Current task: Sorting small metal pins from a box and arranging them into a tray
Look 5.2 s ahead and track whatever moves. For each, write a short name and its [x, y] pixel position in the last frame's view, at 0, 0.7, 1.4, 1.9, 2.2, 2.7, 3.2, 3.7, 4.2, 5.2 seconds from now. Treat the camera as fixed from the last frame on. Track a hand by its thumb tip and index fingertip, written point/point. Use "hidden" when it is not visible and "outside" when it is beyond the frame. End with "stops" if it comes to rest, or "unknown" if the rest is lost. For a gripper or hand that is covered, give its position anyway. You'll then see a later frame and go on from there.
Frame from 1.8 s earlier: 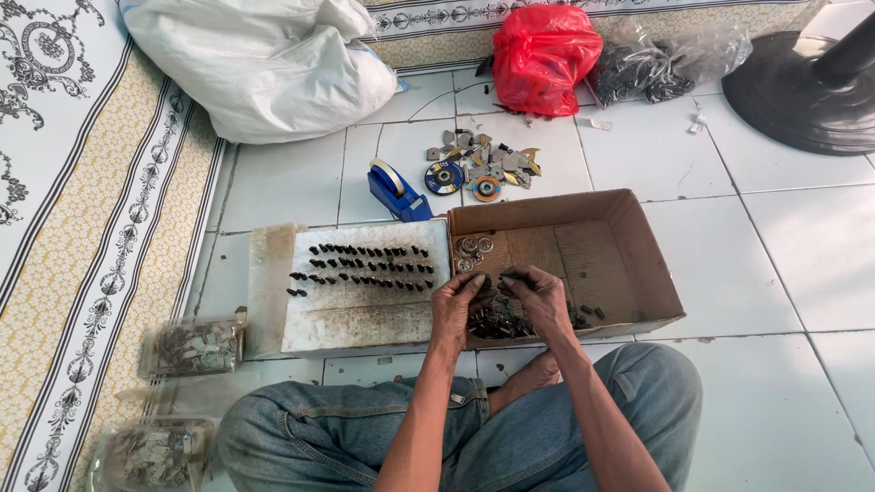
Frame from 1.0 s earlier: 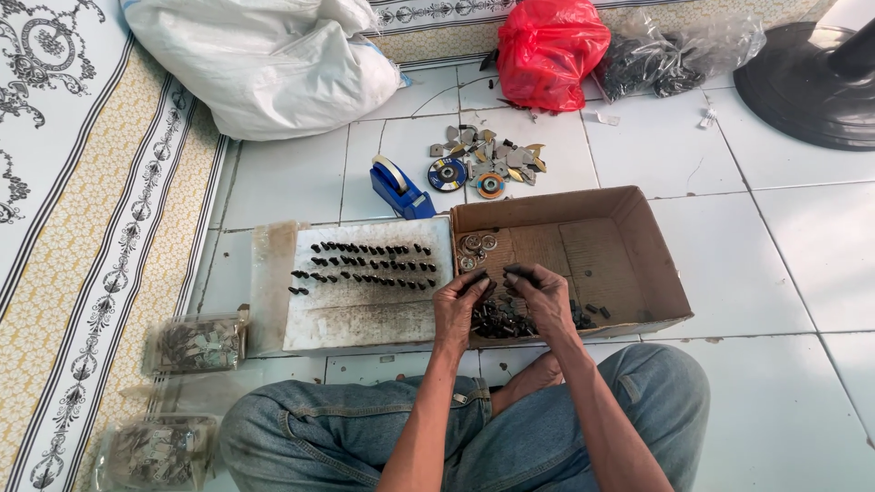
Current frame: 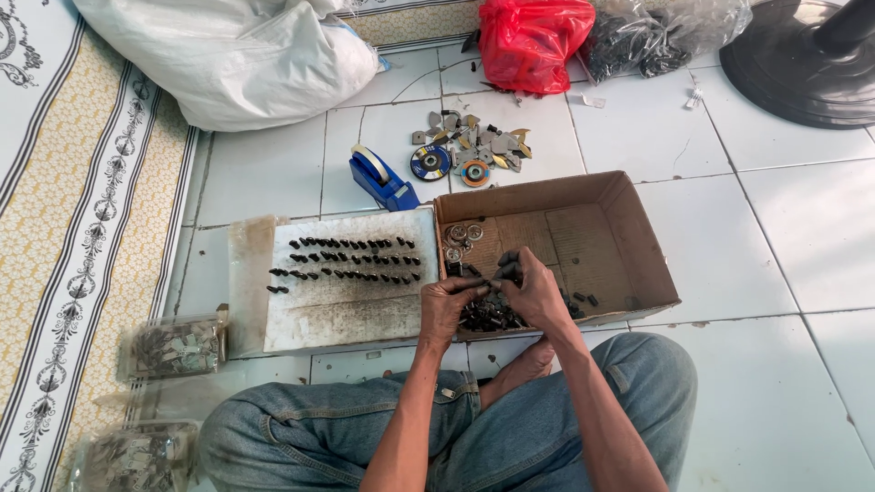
small black metal pin: [488, 283] [480, 275] [466, 273] [382, 308] [316, 290] [308, 283] [313, 285] [312, 294] [312, 291] [308, 283]
left hand: [485, 288]/[481, 279] [474, 278]/[472, 271] [461, 278]/[460, 272] [388, 310]/[381, 300] [342, 311]/[326, 291] [331, 309]/[312, 285] [335, 315]/[319, 291] [333, 324]/[317, 294] [336, 321]/[315, 297] [429, 287]/[432, 278]
right hand: [504, 283]/[504, 263] [493, 273]/[500, 258] [480, 280]/[476, 271] [392, 301]/[386, 292] [314, 290]/[308, 282] [319, 284]/[312, 274] [317, 287]/[309, 277] [325, 292]/[317, 284] [317, 292]/[309, 279] [499, 277]/[493, 271]

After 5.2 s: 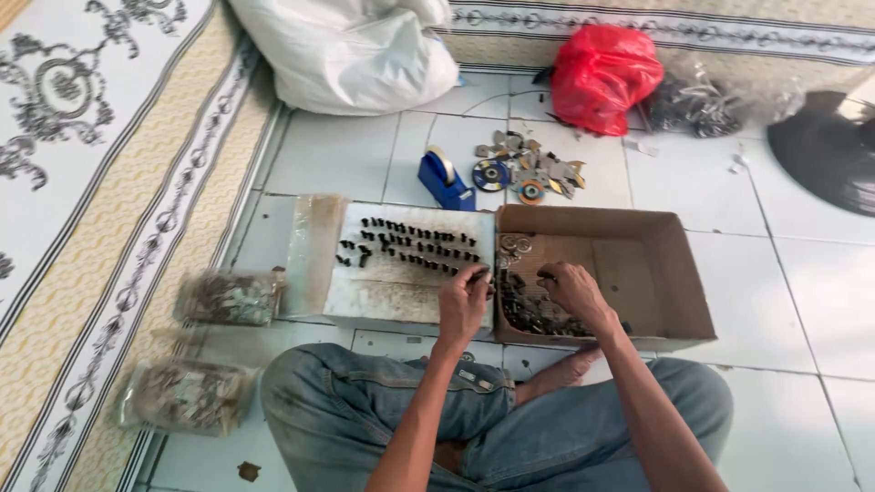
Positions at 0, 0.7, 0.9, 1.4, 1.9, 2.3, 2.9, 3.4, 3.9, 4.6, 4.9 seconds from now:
left hand: [483, 276]/[487, 269] [520, 304]/[519, 309] [519, 308]/[516, 312] [522, 304]/[521, 312] [521, 296]/[527, 297] [523, 292]/[530, 284] [525, 292]/[528, 286] [526, 295]/[528, 285] [522, 288]/[526, 279] [546, 279]/[546, 267] [546, 283]/[547, 268]
right hand: [545, 282]/[539, 275] [567, 303]/[566, 292] [562, 314]/[566, 302] [558, 310]/[551, 290] [552, 298]/[544, 284] [558, 281]/[554, 274] [577, 306]/[575, 300] [557, 300]/[552, 298] [551, 311]/[549, 304] [560, 283]/[558, 269] [561, 278]/[564, 265]

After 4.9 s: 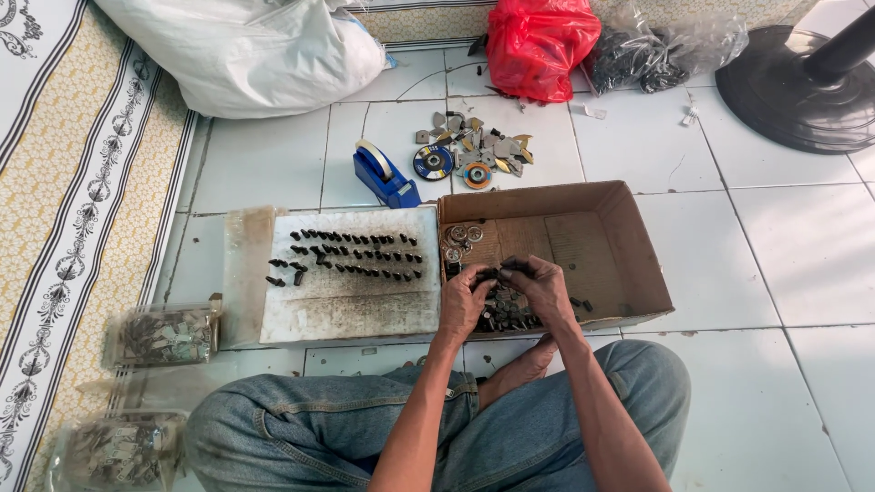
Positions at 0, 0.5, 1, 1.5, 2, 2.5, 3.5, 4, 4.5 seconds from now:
left hand: [493, 282]/[493, 267] [484, 274]/[485, 269] [485, 272]/[486, 266] [484, 271]/[486, 267] stops
right hand: [505, 276]/[507, 263] [518, 285]/[511, 276] [513, 303]/[506, 296] [504, 312]/[503, 301] [512, 307]/[520, 296] [506, 288]/[515, 292] [507, 273]/[505, 265] [508, 291]/[505, 285] [494, 291]/[499, 283]

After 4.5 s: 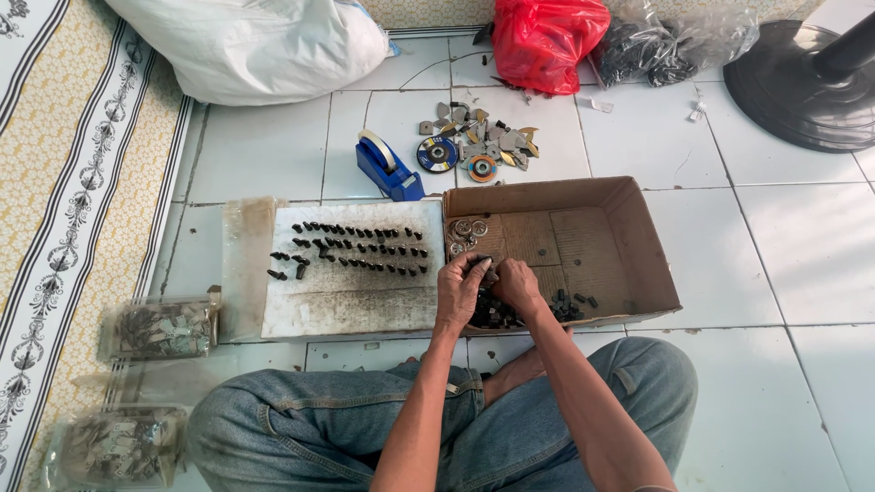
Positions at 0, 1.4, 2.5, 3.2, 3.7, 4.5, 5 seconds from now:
small black metal pin: [481, 260] [494, 260] [457, 284] [328, 268] [324, 264] [325, 267] hidden
left hand: [485, 259]/[489, 258] [482, 265]/[484, 260] [459, 290]/[455, 286] [332, 294]/[319, 271] [336, 293]/[317, 267] [337, 292]/[321, 271] [335, 289]/[320, 280]
right hand: [496, 285]/[501, 277] [505, 261]/[508, 251] [473, 286]/[468, 275] [335, 264]/[329, 256] [329, 272]/[320, 254] [329, 274]/[324, 260] [340, 278]/[337, 263]

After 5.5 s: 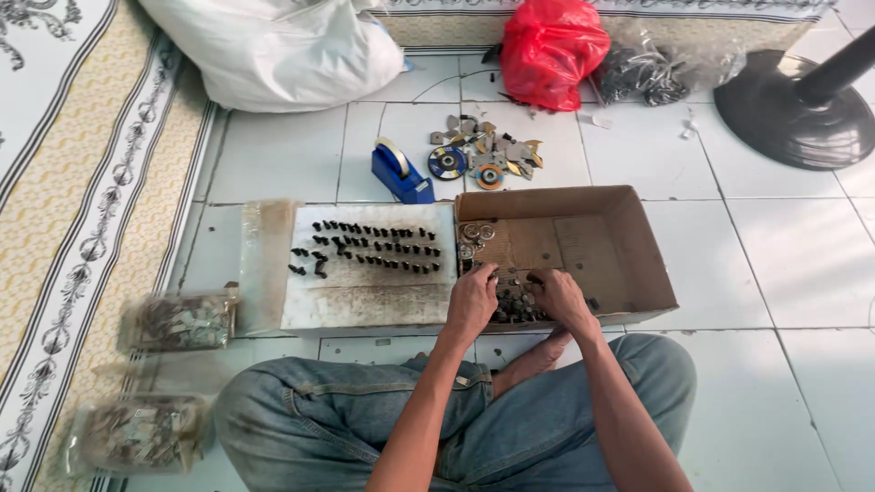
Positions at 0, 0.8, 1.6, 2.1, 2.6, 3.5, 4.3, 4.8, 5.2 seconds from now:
small black metal pin: hidden hidden hidden hidden [505, 269] [499, 266] [505, 272] [474, 278] [366, 281]
left hand: [493, 276]/[495, 260] [492, 292]/[493, 277] [488, 285]/[490, 276] [486, 287]/[487, 277] [503, 273]/[501, 264] [493, 269]/[492, 264] [498, 274]/[498, 268] [473, 283]/[473, 275] [368, 299]/[357, 287]
right hand: [535, 287]/[530, 283] [514, 273]/[519, 268] [505, 279]/[499, 271] [501, 278]/[497, 273] [510, 279]/[508, 262] [520, 268]/[518, 260] [512, 275]/[510, 271] [487, 286]/[485, 272] [371, 280]/[367, 267]

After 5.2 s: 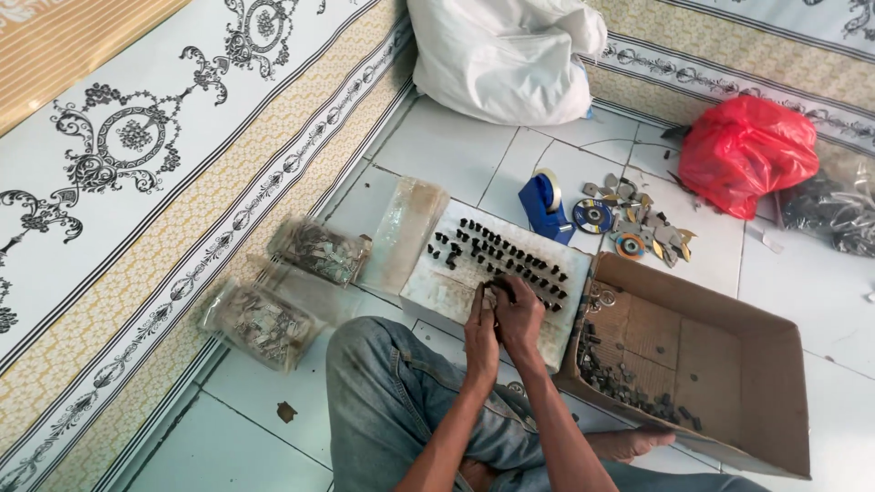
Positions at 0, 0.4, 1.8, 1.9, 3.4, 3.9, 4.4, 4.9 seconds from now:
small black metal pin: [489, 286] [466, 265] [456, 266] stops
left hand: [485, 303]/[475, 287] [464, 279]/[458, 266] [585, 344]/[591, 330] [584, 345]/[589, 332] [589, 345]/[593, 337] [588, 345]/[594, 336] [589, 344]/[591, 338] [602, 349]/[604, 343]
right hand: [498, 288]/[500, 274] [470, 267]/[470, 255] [619, 388]/[613, 384] [624, 385]/[617, 377] [630, 367]/[639, 371] [624, 358]/[626, 354] [605, 370]/[614, 371] [626, 356]/[621, 343]

